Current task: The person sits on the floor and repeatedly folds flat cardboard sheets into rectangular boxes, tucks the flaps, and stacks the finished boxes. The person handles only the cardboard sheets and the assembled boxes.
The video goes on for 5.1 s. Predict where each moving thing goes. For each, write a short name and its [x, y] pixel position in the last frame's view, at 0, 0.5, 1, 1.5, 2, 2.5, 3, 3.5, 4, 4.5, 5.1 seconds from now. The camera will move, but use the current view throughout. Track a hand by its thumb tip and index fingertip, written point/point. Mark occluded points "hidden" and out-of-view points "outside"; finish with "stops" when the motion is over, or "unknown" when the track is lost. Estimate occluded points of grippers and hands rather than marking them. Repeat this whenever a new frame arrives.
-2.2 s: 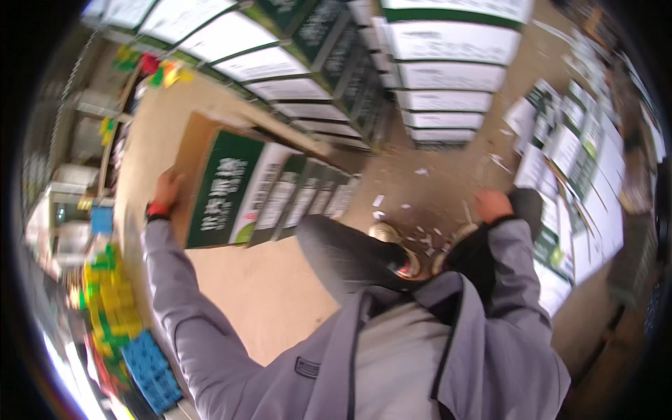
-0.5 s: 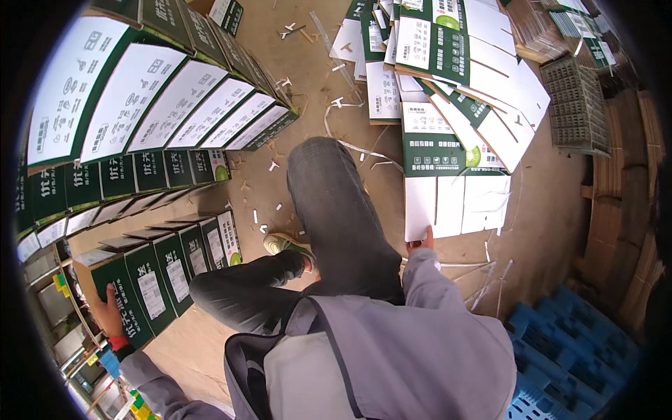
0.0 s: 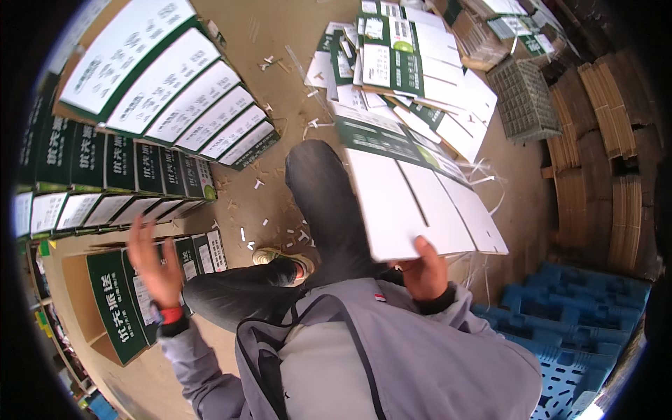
green and white cardboard box: [415, 184] [312, 166] [221, 236] [236, 245] [264, 210] [267, 213] [221, 229] [242, 210] [254, 215] [252, 214] [230, 214]
left hand: [162, 241]/[150, 220] [219, 248]/[210, 229] [301, 280]/[265, 214] [282, 258]/[263, 218] [284, 231]/[278, 211] [260, 264]/[254, 261] [207, 237]/[196, 217] [257, 228]/[243, 233] [256, 239]/[258, 222] [254, 211]/[253, 189] [223, 239]/[214, 234]
right hand: [420, 241]/[404, 225] [434, 236]/[427, 227] [301, 305]/[311, 292] [283, 299]/[293, 281] [268, 145]/[288, 134] [287, 147]/[294, 129] [280, 194]/[254, 170] [277, 216]/[288, 199] [282, 202]/[288, 165] [276, 200]/[280, 188] [286, 169]/[283, 153]

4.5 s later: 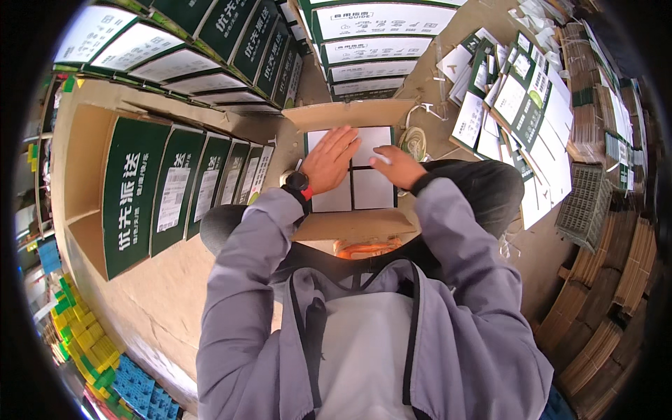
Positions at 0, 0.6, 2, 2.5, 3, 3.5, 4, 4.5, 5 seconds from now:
green and white cardboard box: [352, 168] [347, 153] [344, 151] [343, 140] [342, 140] [341, 139] [345, 151] [361, 145] [368, 171]
left hand: [343, 160]/[359, 139] [299, 173]/[288, 162] [324, 194]/[292, 166] [335, 176]/[331, 151] [338, 161]/[328, 131] [356, 157]/[333, 128] [306, 149]/[316, 148] [293, 178]/[310, 168] [327, 186]/[326, 185]
right hand: [371, 162]/[376, 151] [419, 148]/[418, 128] [402, 168]/[411, 131] [369, 153]/[369, 113] [360, 145]/[370, 108] [356, 142]/[361, 117] [384, 124]/[374, 133] [423, 148]/[404, 144] [365, 165]/[359, 158]

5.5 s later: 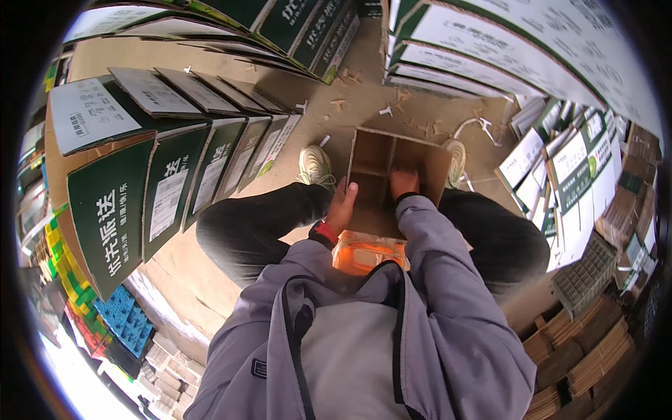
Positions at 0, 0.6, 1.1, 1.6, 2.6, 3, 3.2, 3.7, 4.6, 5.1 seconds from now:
green and white cardboard box: [395, 181] [392, 182] [379, 171] [488, 207] hidden hidden hidden hidden hidden hidden
left hand: [352, 184]/[346, 174] [340, 115]/[341, 111] [338, 188]/[328, 184] [321, 176]/[334, 152] unknown
right hand: [394, 176]/[395, 175] [422, 195]/[425, 174] [396, 222]/[401, 217] [499, 310]/[507, 311] unknown

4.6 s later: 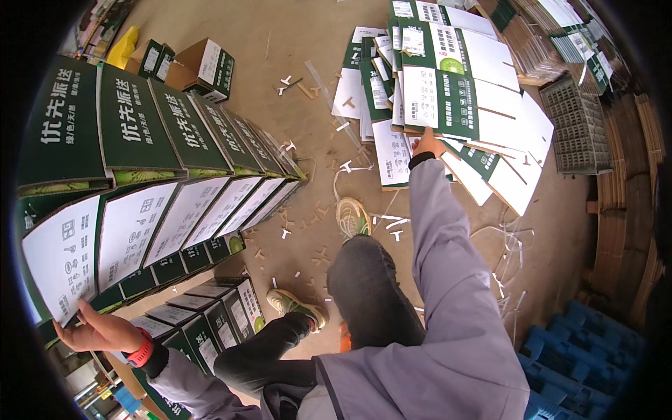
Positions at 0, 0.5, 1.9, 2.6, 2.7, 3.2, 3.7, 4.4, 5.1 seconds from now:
green and white cardboard box: [457, 79] [461, 77] [448, 105] [566, 100] [594, 123] [295, 293] [243, 222] [267, 276] [295, 300]
left hand: [77, 301]/[59, 314] [78, 297]/[58, 313] [80, 291]/[60, 307] [123, 331]/[90, 332] [160, 334]/[123, 314] [126, 380]/[112, 357] [221, 311]/[214, 302] [261, 363]/[253, 355] [220, 348]/[219, 331]
right hand: [427, 125]/[424, 132] [417, 113]/[409, 118] [447, 178]/[444, 184] [533, 230]/[540, 211] [562, 275]/[567, 257] [495, 289]/[511, 248] [449, 283]/[451, 283] [473, 218]/[469, 217] [347, 245]/[356, 209]

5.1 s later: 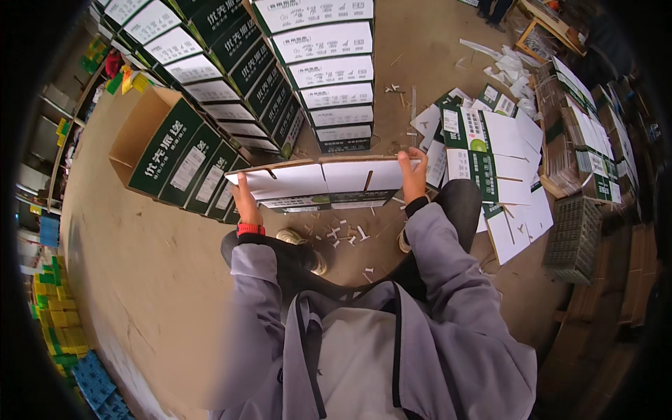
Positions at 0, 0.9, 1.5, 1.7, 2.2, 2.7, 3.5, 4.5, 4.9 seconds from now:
green and white cardboard box: [326, 184] [347, 188] [345, 188] [345, 188] [341, 189] [349, 189] [351, 199] [344, 198] [345, 191]
left hand: [237, 174]/[240, 171] [314, 198]/[303, 188] [320, 216]/[306, 201] [321, 215]/[307, 199] [319, 214]/[301, 199] [309, 160]/[298, 152] [337, 189]/[321, 167] [279, 239]/[268, 216] [314, 207]/[301, 176]
right hand: [399, 152]/[410, 146] [382, 166]/[387, 162] [391, 181]/[391, 171] [392, 179]/[397, 162] [396, 180]/[393, 168] [361, 238]/[365, 231] [352, 237]/[347, 214] [390, 213]/[398, 185] [388, 204]/[393, 172]

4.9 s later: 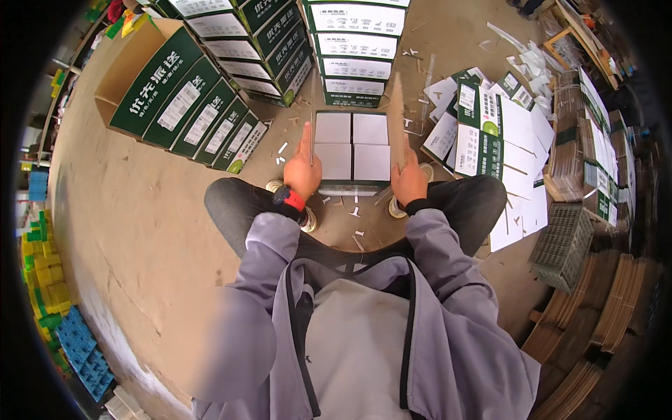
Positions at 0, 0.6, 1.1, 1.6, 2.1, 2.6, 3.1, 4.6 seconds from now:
green and white cardboard box: [353, 147] [352, 133] [352, 134] [352, 136] [350, 146] [349, 159] [353, 151] hidden
left hand: [316, 159]/[307, 124] [337, 160]/[337, 139] [339, 151]/[323, 118] [360, 148]/[343, 125] [305, 138]/[318, 136] [304, 160]/[311, 163] [316, 172]/[312, 170] unknown
right hand: [396, 169]/[408, 136] [373, 160]/[373, 136] [366, 138]/[390, 115] [361, 138]/[367, 123] [391, 140]/[381, 142] [394, 167]/[386, 172] [364, 161]/[364, 152] [427, 127]/[428, 123]

